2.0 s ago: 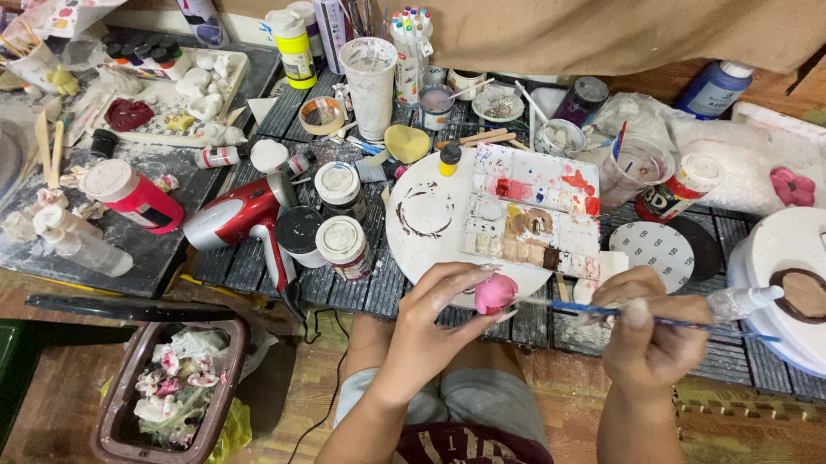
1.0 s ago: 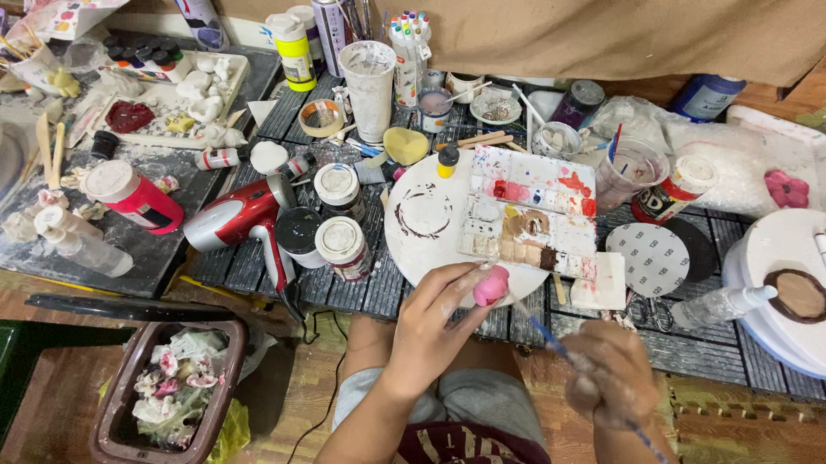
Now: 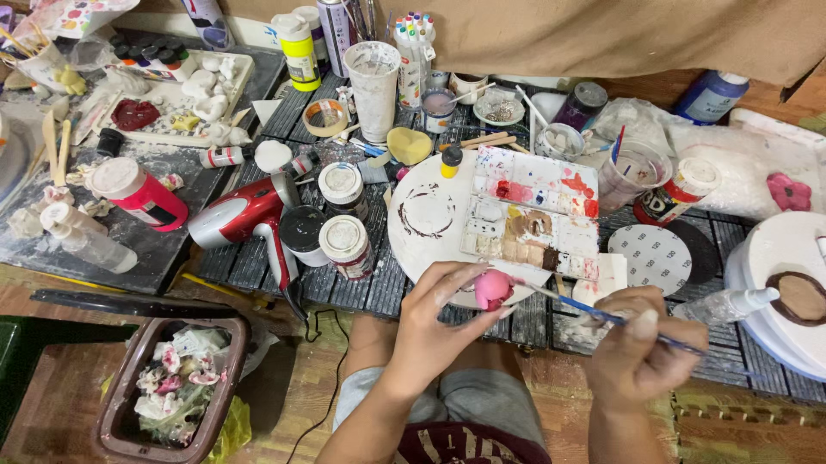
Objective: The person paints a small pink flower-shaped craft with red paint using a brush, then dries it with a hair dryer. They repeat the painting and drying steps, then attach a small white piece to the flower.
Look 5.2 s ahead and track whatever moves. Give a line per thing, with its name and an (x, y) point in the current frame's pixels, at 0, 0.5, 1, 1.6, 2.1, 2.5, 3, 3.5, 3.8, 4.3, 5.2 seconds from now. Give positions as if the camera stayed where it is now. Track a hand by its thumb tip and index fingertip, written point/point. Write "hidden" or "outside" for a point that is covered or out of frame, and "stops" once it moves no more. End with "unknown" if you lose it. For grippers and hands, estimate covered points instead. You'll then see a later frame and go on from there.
small pink flower-shaped craft: (492, 290) (498, 296) (500, 304) (507, 329) (506, 330) (496, 314) stops
blue-handled paintbrush: (626, 325) (635, 326) (656, 330) (622, 285) (624, 285) (678, 284) (671, 372) (655, 343) (653, 345) (658, 338) (645, 389)
left hand: (501, 312)/(484, 265) (502, 322)/(491, 267) (500, 332)/(497, 274) (496, 356)/(508, 300) (495, 355)/(507, 301) (491, 345)/(497, 287) (492, 344)/(495, 286) (494, 348)/(497, 286) (494, 347)/(496, 288) (492, 347)/(497, 287) (497, 340)/(493, 286)
right hand: (635, 316)/(640, 320) (615, 312)/(628, 309) (643, 315)/(658, 312) (603, 279)/(614, 280) (605, 280)/(613, 280) (722, 273)/(719, 278) (680, 371)/(695, 358) (658, 332)/(670, 331) (653, 332)/(670, 331) (652, 326)/(669, 319) (656, 382)/(667, 376)

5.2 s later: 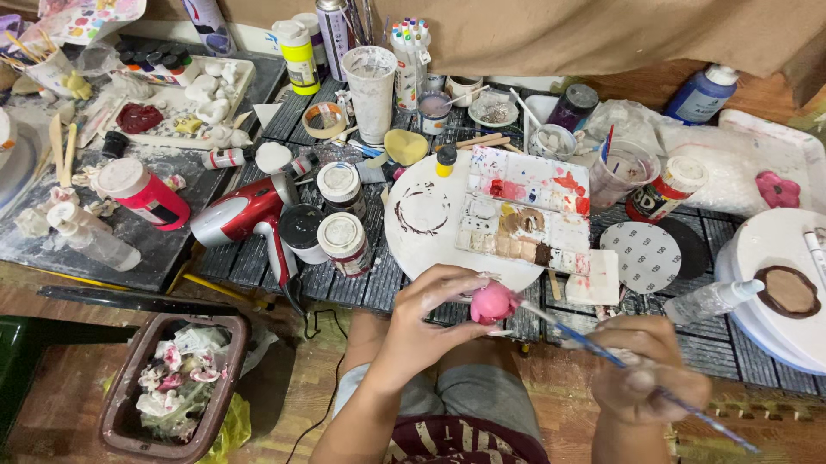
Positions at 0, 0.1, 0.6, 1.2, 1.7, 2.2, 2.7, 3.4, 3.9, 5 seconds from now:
small pink flower-shaped craft: (492, 303) (489, 299) (485, 295) (477, 289) (476, 286) (474, 279) (444, 265) (453, 270) (437, 266) (424, 241)
blue-handled paintbrush: (632, 374) (626, 374) (624, 369) (625, 353) (622, 346) (650, 334) (619, 308) (584, 331) (635, 328) (553, 222)
left hand: (490, 331)/(486, 278) (488, 328)/(483, 274) (488, 323)/(477, 269) (457, 293)/(483, 275) (446, 282)/(493, 284) (442, 275)/(499, 282) (419, 272)/(466, 267) (427, 274)/(464, 289) (416, 274)/(455, 273) (430, 258)/(413, 226)
right hand: (642, 367)/(654, 362) (631, 366)/(645, 358) (629, 368)/(637, 357) (636, 358)/(649, 346) (634, 345)/(641, 338) (679, 338)/(670, 338) (645, 314)/(633, 313) (584, 326)/(592, 319) (667, 335)/(654, 335) (555, 234)/(561, 221)

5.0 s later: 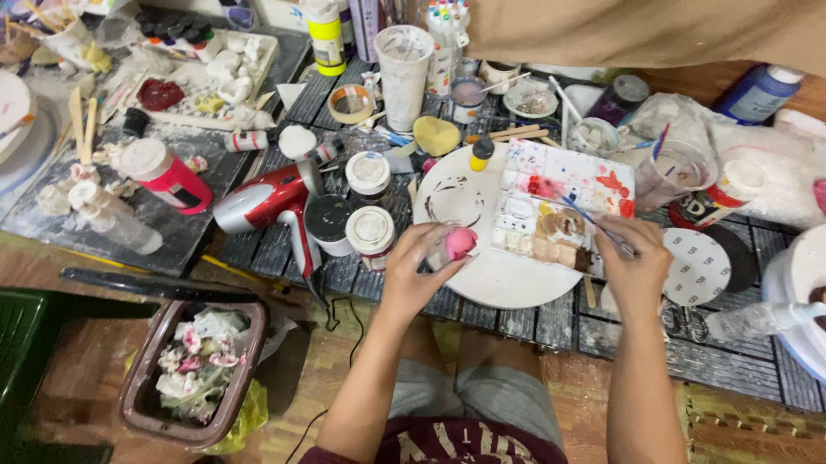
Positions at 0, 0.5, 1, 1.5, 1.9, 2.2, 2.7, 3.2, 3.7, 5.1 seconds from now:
small pink flower-shaped craft: (460, 242) (357, 254) (244, 278) (226, 302) (326, 269) (466, 258) (509, 265) (501, 263) (507, 262) (494, 268)
blue-handled paintbrush: (596, 224) (583, 236) stops
red and silver hair dryer: (271, 202) (271, 202) (274, 203) (243, 194) (507, 133) (700, 214) (640, 247) (617, 253) (762, 212) (780, 211)
left hand: (465, 259)/(449, 226) (369, 266)/(334, 241) (263, 285)/(211, 271) (253, 306)/(191, 295) (348, 280)/(300, 259) (471, 276)/(459, 241) (517, 281)/(513, 242) (512, 282)/(502, 240) (511, 284)/(494, 244) (499, 288)/(479, 250)
right hand: (598, 237)/(605, 223) (485, 292)/(471, 280) (282, 275)/(299, 221) (267, 252)/(300, 208) (498, 262)/(448, 231) (650, 277)/(638, 261) (653, 298)/(705, 291) (642, 307)/(698, 275) (702, 312)/(771, 272) (717, 282)/(779, 268)

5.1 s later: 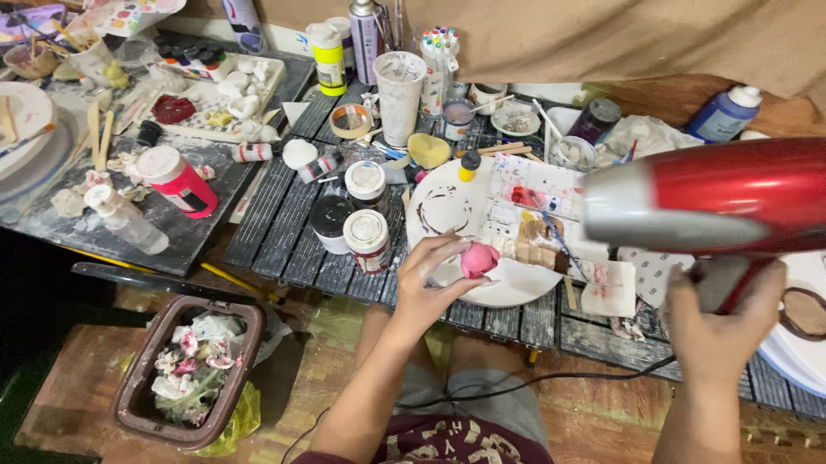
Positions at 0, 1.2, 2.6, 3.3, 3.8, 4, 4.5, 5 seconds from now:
small pink flower-shaped craft: (479, 260) (475, 251) (294, 298) (375, 249) (463, 237) (480, 237) stops
blue-handled paintbrush: (561, 244) (561, 244) (561, 244) (561, 244) (561, 244) (561, 244) (567, 225) (600, 212)
red and silver hair dryer: (716, 204) (593, 222) (252, 217) (265, 214) (274, 206) stops
left hand: (484, 280)/(466, 243) (488, 271)/(470, 231) (274, 334)/(300, 267) (372, 261)/(370, 229) (460, 250)/(455, 221) (481, 251)/(474, 219) (477, 250)/(470, 217) (479, 249)/(472, 213)
right hand: (673, 270)/(723, 256) (616, 269)/(660, 245) (299, 290)/(318, 231) (323, 313)/(309, 287) (602, 283)/(608, 267) (589, 253)/(591, 239) (574, 240)/(582, 231) (628, 229)/(612, 215)

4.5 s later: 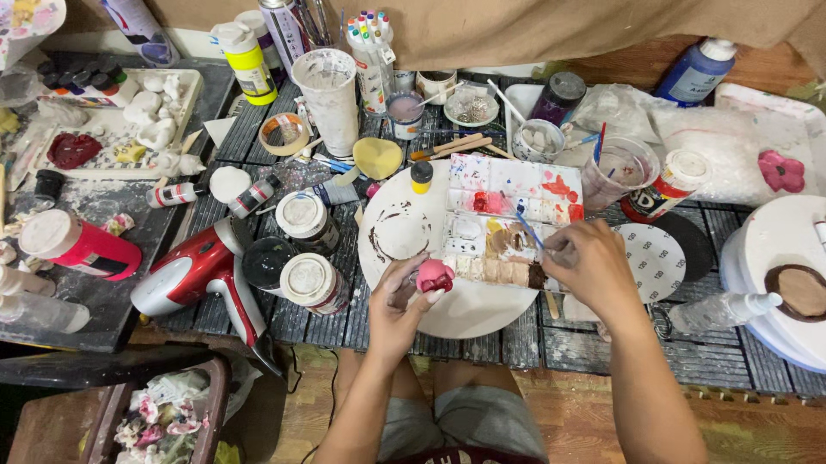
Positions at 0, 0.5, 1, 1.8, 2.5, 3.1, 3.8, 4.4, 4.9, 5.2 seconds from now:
small pink flower-shaped craft: (435, 277) (437, 273) (438, 274) (437, 275) (454, 290) (464, 309) stops
blue-handled paintbrush: (538, 242) (572, 230) (558, 210) (544, 209) (606, 319) (601, 374) (597, 382) (598, 388) (591, 392) (597, 397)
left hand: (438, 294)/(426, 256) (441, 292)/(427, 252) (441, 295)/(429, 253) (440, 295)/(430, 254) (454, 311)/(444, 270) (470, 335)/(448, 284) (476, 340)/(445, 291) (472, 337)/(446, 286) stops
right hand: (547, 261)/(555, 250) (605, 250)/(586, 235) (563, 209)/(566, 213) (543, 209)/(543, 209) (658, 322)/(640, 328) (633, 392)/(634, 382) (625, 395)/(626, 390) (626, 411)/(626, 397) (624, 410)/(625, 396) (635, 417)/(636, 409)

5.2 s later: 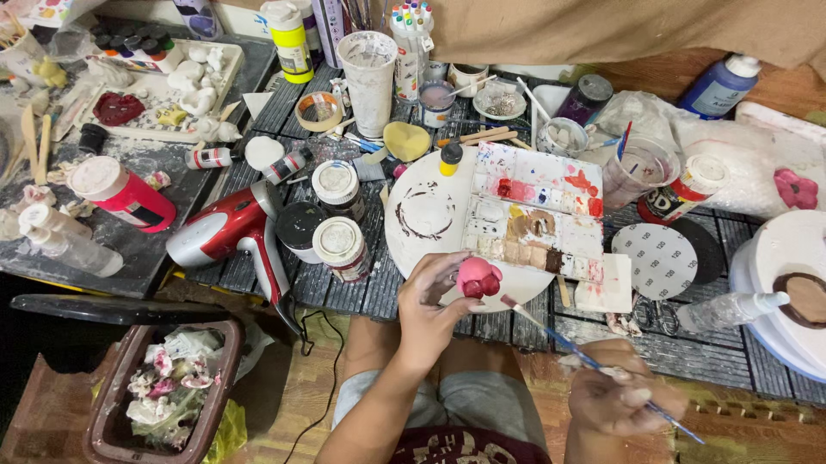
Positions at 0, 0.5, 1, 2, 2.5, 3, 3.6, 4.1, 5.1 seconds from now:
small pink flower-shaped craft: (479, 277) (476, 276) (475, 276) (441, 258) (439, 260) (447, 258) (459, 257) stops
blue-handled paintbrush: (601, 370) (587, 371) (607, 359) (689, 167) (642, 154) (637, 218) (631, 316) (613, 317) (562, 175)
left hand: (482, 302)/(464, 255) (477, 294)/(465, 254) (471, 297)/(465, 254) (441, 273)/(430, 243) (441, 277)/(431, 247) (447, 273)/(438, 243) (459, 272)/(449, 241) (460, 274)/(450, 242) (454, 270)/(445, 238)
right hand: (639, 387)/(638, 382) (619, 388)/(616, 374) (642, 376)/(634, 375) (703, 172)/(715, 178) (631, 167)/(642, 159) (771, 222)/(775, 239) (638, 323)/(643, 321) (626, 332)/(628, 324) (568, 168)/(574, 174)

